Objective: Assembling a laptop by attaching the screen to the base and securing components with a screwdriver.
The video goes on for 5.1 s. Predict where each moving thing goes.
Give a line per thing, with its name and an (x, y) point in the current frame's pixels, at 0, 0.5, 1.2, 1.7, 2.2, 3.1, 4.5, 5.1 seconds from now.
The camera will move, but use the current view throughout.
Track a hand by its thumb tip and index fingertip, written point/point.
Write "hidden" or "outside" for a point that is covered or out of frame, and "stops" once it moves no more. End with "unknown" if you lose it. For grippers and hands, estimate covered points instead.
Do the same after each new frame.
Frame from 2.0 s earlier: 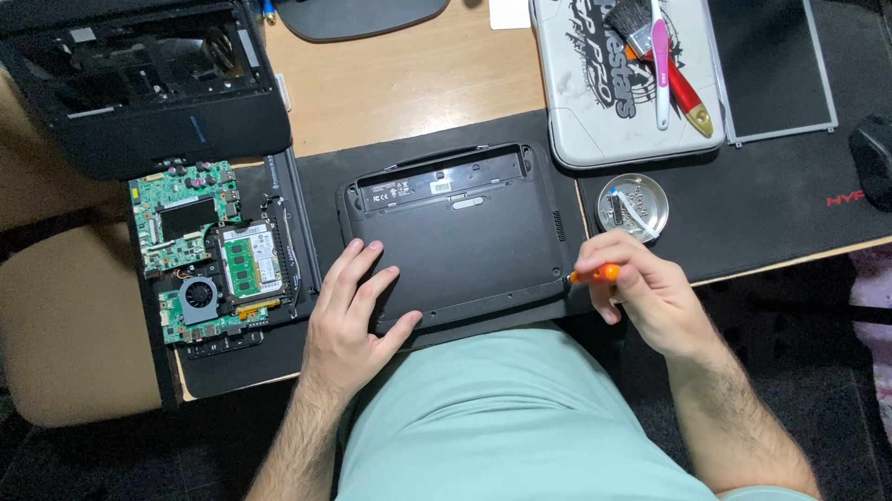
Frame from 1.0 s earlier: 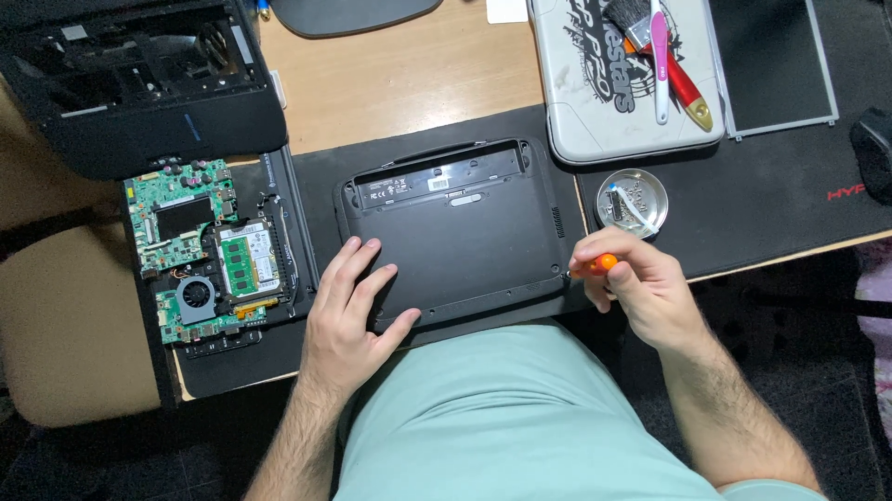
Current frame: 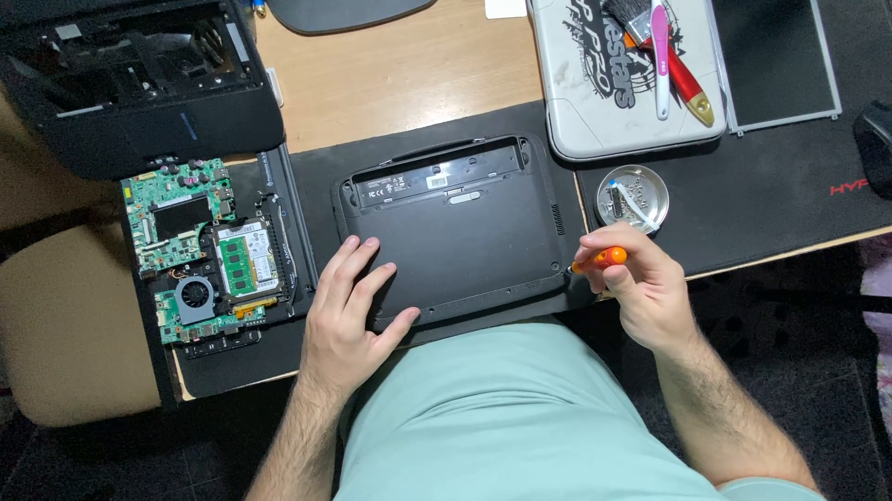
orange-handled screwdriver: (599, 260) (595, 267) (596, 269) (607, 256) (709, 204) (605, 249) (360, 324) (346, 327)
left hand: (417, 306)/(396, 266) (418, 305)/(395, 266) (417, 305)/(396, 265) (418, 305)/(397, 266) (415, 304)/(391, 268) (401, 327)/(366, 294) (379, 326)/(354, 310) (377, 324)/(347, 315)
right hand: (612, 267)/(586, 239) (613, 273)/(579, 237) (628, 266)/(591, 255) (618, 262)/(592, 236) (663, 202)/(708, 183) (572, 264)/(616, 219) (364, 324)/(341, 309) (353, 323)/(314, 338)

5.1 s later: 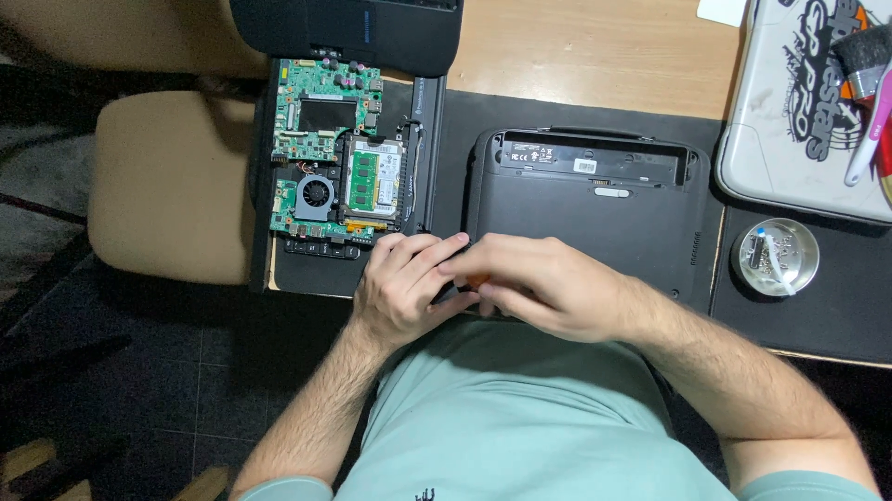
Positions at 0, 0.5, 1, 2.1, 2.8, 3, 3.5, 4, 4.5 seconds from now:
orange-handled screwdriver: (475, 281) (475, 286) (478, 285) (477, 286) (477, 287) (466, 276) (476, 280) (478, 258) (739, 276)
right hand: (482, 280)/(442, 280) (470, 300)/(456, 273) (470, 308)/(463, 273) (468, 309)/(453, 276) (468, 309)/(451, 277) (470, 264)/(435, 282) (466, 304)/(457, 275) (473, 266)/(450, 259) (812, 283)/(765, 254)

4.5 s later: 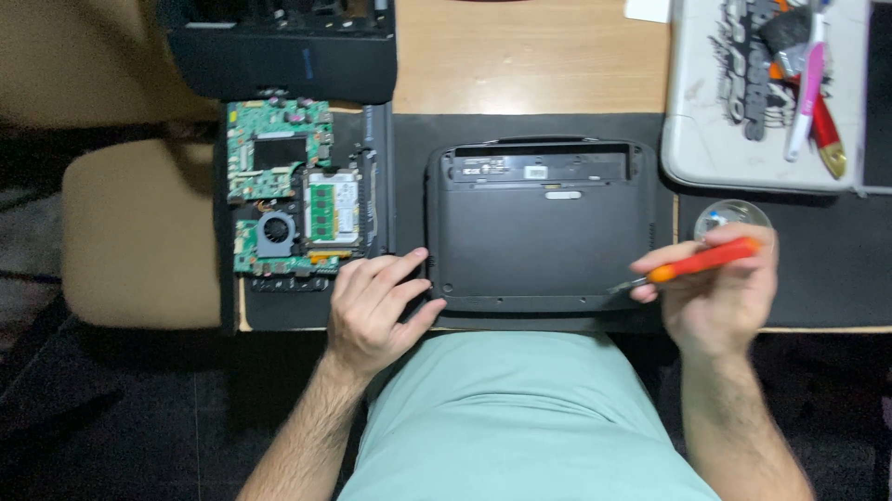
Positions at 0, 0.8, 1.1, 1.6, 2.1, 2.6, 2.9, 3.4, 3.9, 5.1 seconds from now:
orange-handled screwdriver: (693, 263) (878, 274) (679, 297) (615, 306) (610, 321) (617, 313) (621, 311) (619, 303) (619, 311) (636, 293)
left hand: (444, 297)/(424, 286) (448, 263)/(449, 242) (473, 276)/(481, 252) stops
right hand: (757, 263)/(716, 238) (860, 258)/(856, 250) (629, 298)/(707, 265) (594, 307)/(620, 288) (612, 336)/(590, 299) (626, 327)/(616, 304) (623, 327)/(622, 301) (647, 297)/(598, 292) (613, 327)/(604, 296) (631, 304)/(611, 276)

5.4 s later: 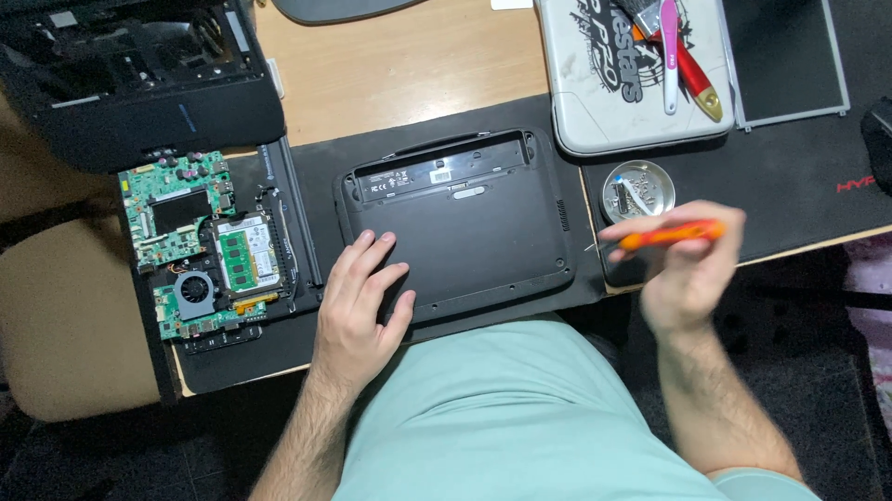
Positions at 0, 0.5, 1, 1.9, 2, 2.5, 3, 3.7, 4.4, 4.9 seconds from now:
orange-handled screwdriver: (662, 235) (738, 187) (616, 213) (652, 224) (651, 223) (652, 206) (653, 202) (687, 184) (565, 212) (634, 238)
gray and white laptop: (454, 227) (454, 227) (460, 226) (468, 236) (466, 236) (463, 233) (469, 226) (527, 216) (409, 253) (463, 251)
left hand: (407, 287)/(403, 268) (408, 286)/(399, 266) (398, 234)/(332, 186) (366, 317)/(314, 259) (364, 315)/(315, 257) (391, 294)/(344, 231) (333, 279)/(357, 205) (484, 240)/(441, 155) (307, 267)/(294, 214) (413, 283)/(333, 211)
right hand: (698, 246)/(676, 215) (699, 173)/(704, 180) (597, 223)/(579, 241) (623, 224)/(609, 220) (622, 224)/(618, 234) (658, 216)/(619, 215) (665, 212)/(623, 209) (657, 220)/(634, 218) (497, 259)/(535, 244) (574, 265)/(601, 259)

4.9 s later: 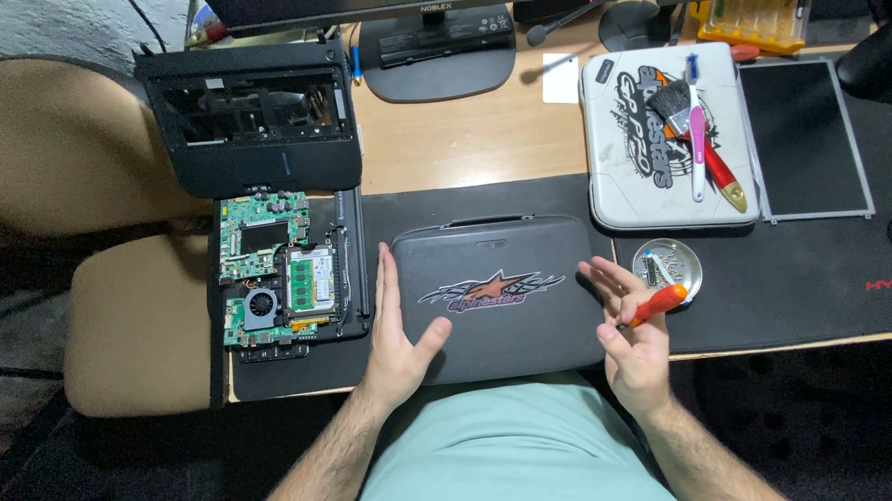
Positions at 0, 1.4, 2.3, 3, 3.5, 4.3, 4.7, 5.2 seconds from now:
orange-handled screwdriver: (654, 305) (711, 324) (651, 308) (690, 277) (644, 291) (595, 280) (603, 227) (594, 225)
gray and white laptop: (495, 299) (503, 298) (494, 255) (499, 337) (502, 384) stops
left hand: (448, 321)/(387, 251) (414, 398)/(420, 294) (386, 213)/(400, 200) (388, 271)/(414, 285) (402, 339)/(406, 312) (405, 340)/(390, 291) (425, 311)/(434, 286) (432, 313)/(433, 292)
right hand: (597, 323)/(622, 321) (716, 344)/(673, 320) (602, 315)/(625, 318) (638, 304)/(655, 303) (598, 323)/(624, 315) (571, 318)/(604, 311) (582, 240)/(590, 211) (578, 234)/(606, 198)

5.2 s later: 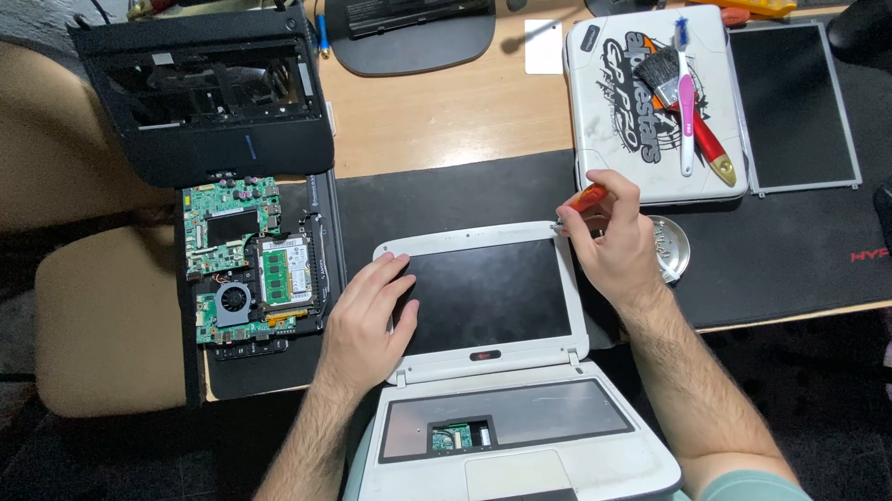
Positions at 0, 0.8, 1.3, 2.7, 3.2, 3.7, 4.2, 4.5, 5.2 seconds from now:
left hand: (415, 301)/(416, 278) (415, 299)/(415, 278) (386, 308)/(383, 290) (375, 300)/(375, 278) stops
right hand: (565, 212)/(593, 174) (580, 200)/(571, 177) (587, 191)/(571, 184) (583, 181)/(567, 182) (582, 179)/(559, 161) (587, 185)/(573, 167) (574, 192)/(561, 174) (574, 193)/(562, 178) (571, 195)/(569, 181)

